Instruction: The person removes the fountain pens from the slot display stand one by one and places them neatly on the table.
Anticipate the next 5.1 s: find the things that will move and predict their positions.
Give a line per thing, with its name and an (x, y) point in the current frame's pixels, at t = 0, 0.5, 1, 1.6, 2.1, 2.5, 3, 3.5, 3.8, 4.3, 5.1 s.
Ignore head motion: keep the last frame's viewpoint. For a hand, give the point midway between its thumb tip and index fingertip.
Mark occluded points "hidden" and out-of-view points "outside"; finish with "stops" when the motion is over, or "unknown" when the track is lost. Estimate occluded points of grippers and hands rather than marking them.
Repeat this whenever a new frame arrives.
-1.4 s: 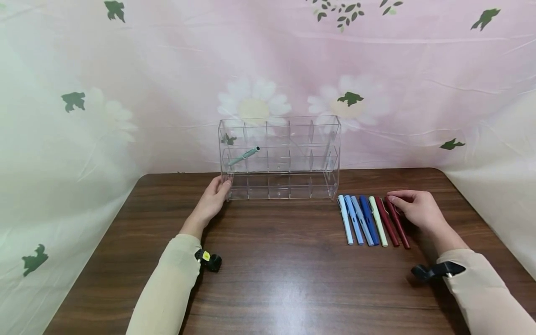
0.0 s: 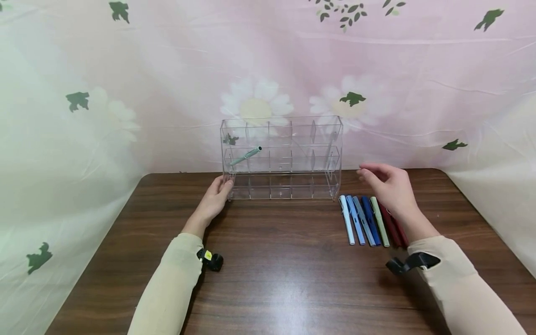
teal green fountain pen: (246, 156) (246, 156) (246, 156) (246, 156) (245, 157) (246, 156) (251, 150) (268, 139) (279, 138) (298, 142) (339, 158)
right hand: (367, 170) (331, 158) (299, 152) (271, 149) (260, 147) (260, 147) (267, 140) (288, 129) (302, 124) (324, 122) (360, 129)

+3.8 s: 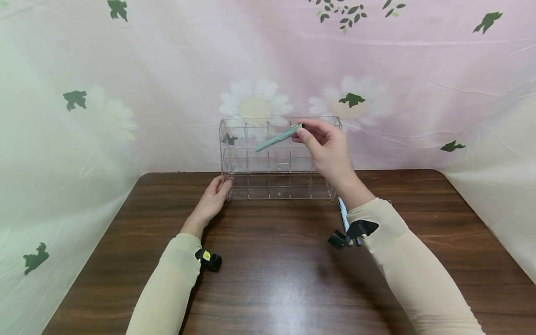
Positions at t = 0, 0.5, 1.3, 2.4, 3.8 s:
teal green fountain pen: (278, 139) (297, 143) (338, 159) (377, 185) (409, 221)
right hand: (301, 125) (323, 122) (359, 130) (395, 156) (411, 193)

